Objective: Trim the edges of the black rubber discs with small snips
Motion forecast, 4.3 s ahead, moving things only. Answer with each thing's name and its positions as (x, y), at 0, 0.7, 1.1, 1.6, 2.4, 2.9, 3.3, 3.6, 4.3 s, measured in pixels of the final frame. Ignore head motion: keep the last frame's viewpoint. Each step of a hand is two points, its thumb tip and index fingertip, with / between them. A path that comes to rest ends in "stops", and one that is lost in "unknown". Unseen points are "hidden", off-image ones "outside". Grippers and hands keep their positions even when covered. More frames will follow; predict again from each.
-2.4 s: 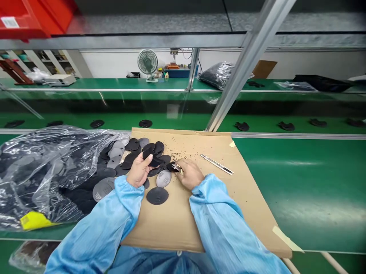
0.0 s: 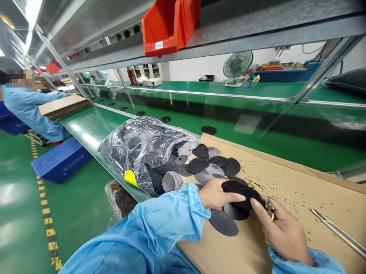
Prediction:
small metal snips: hidden (269, 215) (264, 211) (266, 219) (294, 210) (284, 201) (265, 199) (263, 196) (268, 199)
black rubber disc with curved rim: (241, 193) (243, 197) (235, 191) (236, 198) (226, 164) (233, 170) (230, 171) (231, 172) (224, 170)
left hand: (248, 200)/(246, 189) (253, 209)/(241, 199) (246, 193)/(240, 181) (248, 198)/(246, 195) (238, 168)/(239, 165) (240, 176)/(244, 173) (233, 177)/(238, 174) (235, 179)/(237, 175) (237, 177)/(235, 170)

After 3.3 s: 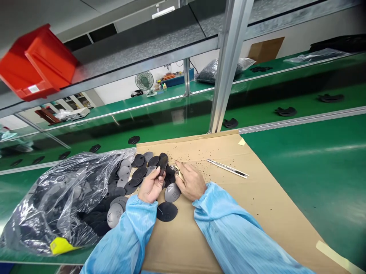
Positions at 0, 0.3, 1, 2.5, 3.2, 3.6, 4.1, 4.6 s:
small metal snips: (178, 172) (177, 171) (179, 172) (170, 187) (197, 159) (202, 162) (206, 161) (203, 159)
black rubber disc with curved rim: (162, 164) (163, 165) (158, 167) (159, 183) (151, 136) stops
black rubber disc with curved rim: (230, 123) (230, 123) (230, 123) (230, 123) (230, 123) (230, 123) (216, 124) (197, 124)
left hand: (159, 169)/(161, 165) (160, 170)/(160, 166) (159, 168)/(157, 163) (161, 170)/(161, 169) (158, 135)/(156, 132) (204, 129)/(202, 126) unknown
right hand: (178, 175)/(174, 161) (177, 175)/(173, 162) (179, 175)/(173, 165) (176, 191)/(167, 184) (191, 160)/(189, 155) (198, 160)/(195, 157) (195, 164)/(196, 157) (196, 159)/(195, 155)

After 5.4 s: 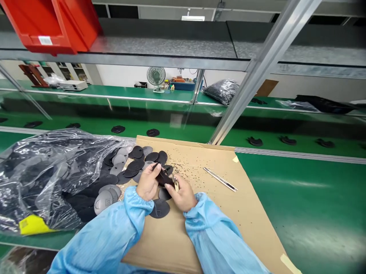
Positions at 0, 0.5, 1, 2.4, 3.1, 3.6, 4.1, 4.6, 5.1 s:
small metal snips: (175, 183) (174, 180) (174, 180) (180, 177) (175, 181) (171, 185) (169, 184) (168, 187) (189, 173)
black rubber disc with curved rim: (163, 177) (157, 174) (157, 174) (157, 163) (158, 173) (162, 177) (164, 177) (158, 166) (157, 163)
flat grey-black rubber disc: (165, 193) (165, 193) (165, 193) (165, 193) (165, 193) (165, 193) (165, 193) (165, 193) (177, 175)
left hand: (162, 165)/(160, 165) (162, 164)/(160, 165) (163, 164)/(160, 164) (158, 162)/(156, 163) (161, 166)/(162, 164) (164, 169)/(166, 168) (165, 170)/(166, 168) (156, 161)/(154, 157) (162, 166)/(158, 162)
right hand: (168, 184)/(168, 179) (172, 181)/(171, 175) (173, 182)/(170, 176) (176, 179)/(173, 175) (173, 184)/(169, 179) (170, 188)/(167, 180) (174, 189)/(169, 183) (168, 190)/(164, 184) (180, 175)/(180, 175)

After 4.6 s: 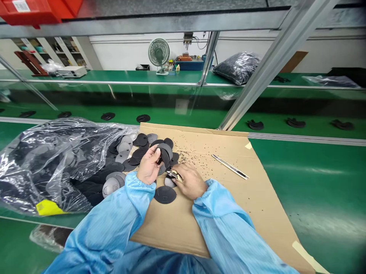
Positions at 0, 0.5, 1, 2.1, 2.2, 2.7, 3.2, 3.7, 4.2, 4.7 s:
small metal snips: (174, 175) (197, 161) (196, 162) (193, 163) (192, 166) (190, 170) (201, 158) (203, 160) (212, 164) (213, 160)
black rubber disc with curved rim: (164, 155) (162, 151) (176, 161) (174, 164) (173, 162) (173, 163) (157, 129) (189, 116) (161, 121) (161, 121)
black rubber disc with curved rim: (255, 126) (255, 126) (255, 126) (255, 126) (255, 126) (255, 126) (255, 126) (255, 126) (255, 126) (296, 99)
flat grey-black rubber disc: (170, 181) (183, 164) (178, 162) (176, 165) (173, 163) (174, 163) (158, 129) (190, 116) (161, 121) (161, 121)
left hand: (161, 149)/(159, 145) (168, 155)/(164, 150) (179, 165)/(179, 159) (177, 162)/(175, 157) (174, 159)/(173, 156) (176, 161)/(176, 158) (165, 132)/(165, 122) (203, 119)/(202, 113) (240, 123)/(233, 123) (228, 115)/(225, 115)
right hand: (174, 178)/(171, 172) (187, 163)/(187, 163) (186, 163)/(188, 162) (182, 165)/(182, 160) (181, 167)/(180, 162) (181, 169)/(180, 165) (194, 155)/(194, 154) (199, 156)/(198, 154) (211, 156)/(205, 155) (209, 154)/(204, 155)

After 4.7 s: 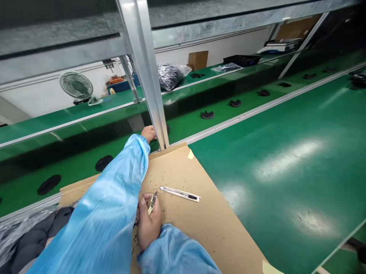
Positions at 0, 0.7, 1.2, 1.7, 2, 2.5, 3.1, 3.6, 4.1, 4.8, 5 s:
small metal snips: (152, 202) (133, 215) (100, 255) (104, 250) (109, 246) (115, 240) (109, 249) (102, 264) (103, 265) (101, 269) outside
black rubber disc with curved rim: (156, 135) (24, 270) outside outside outside outside outside outside outside outside outside
left hand: (161, 130)/(158, 131) (58, 237)/(53, 233) (51, 270)/(64, 251) (55, 272)/(68, 252) (57, 271)/(69, 250) (59, 272)/(64, 241) (51, 270)/(73, 241) (68, 260)/(79, 243) (69, 264)/(80, 246) (53, 265)/(67, 247) (40, 273)/(49, 262)
right hand: (143, 198)/(141, 201) (117, 224)/(126, 201) (97, 259)/(95, 238) (101, 255)/(99, 237) (116, 247)/(102, 235) (113, 244)/(106, 231) (110, 253)/(101, 240) (108, 267)/(96, 252) (109, 269)/(96, 253) (100, 272)/(96, 264) outside

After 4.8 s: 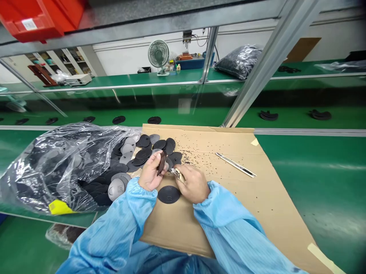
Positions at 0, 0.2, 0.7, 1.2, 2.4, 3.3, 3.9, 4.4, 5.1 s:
small metal snips: (177, 174) (169, 189) (190, 173) (198, 165) (192, 165) (188, 175) (206, 158) (204, 156) (207, 154)
black rubber disc with curved rim: (161, 161) (161, 157) (161, 156) (175, 165) (174, 169) (173, 168) (171, 132) (199, 120) hidden
flat black rubber disc: (169, 195) (166, 196) (179, 175) (176, 166) (175, 170) (174, 168) (171, 132) (199, 120) hidden
left hand: (162, 154)/(162, 153) (157, 154)/(153, 154) (166, 159)/(162, 155) (176, 168)/(177, 159) (177, 171)/(176, 167) (173, 166)/(176, 167) (175, 132)/(171, 124) (205, 121)/(202, 117) (164, 174)/(164, 168)
right hand: (177, 175)/(173, 171) (165, 194)/(165, 185) (179, 170)/(179, 170) (185, 164)/(188, 161) (177, 169)/(184, 167) (180, 172)/(177, 170) (199, 155)/(199, 152) (200, 153)/(200, 151) (197, 152)/(198, 150)

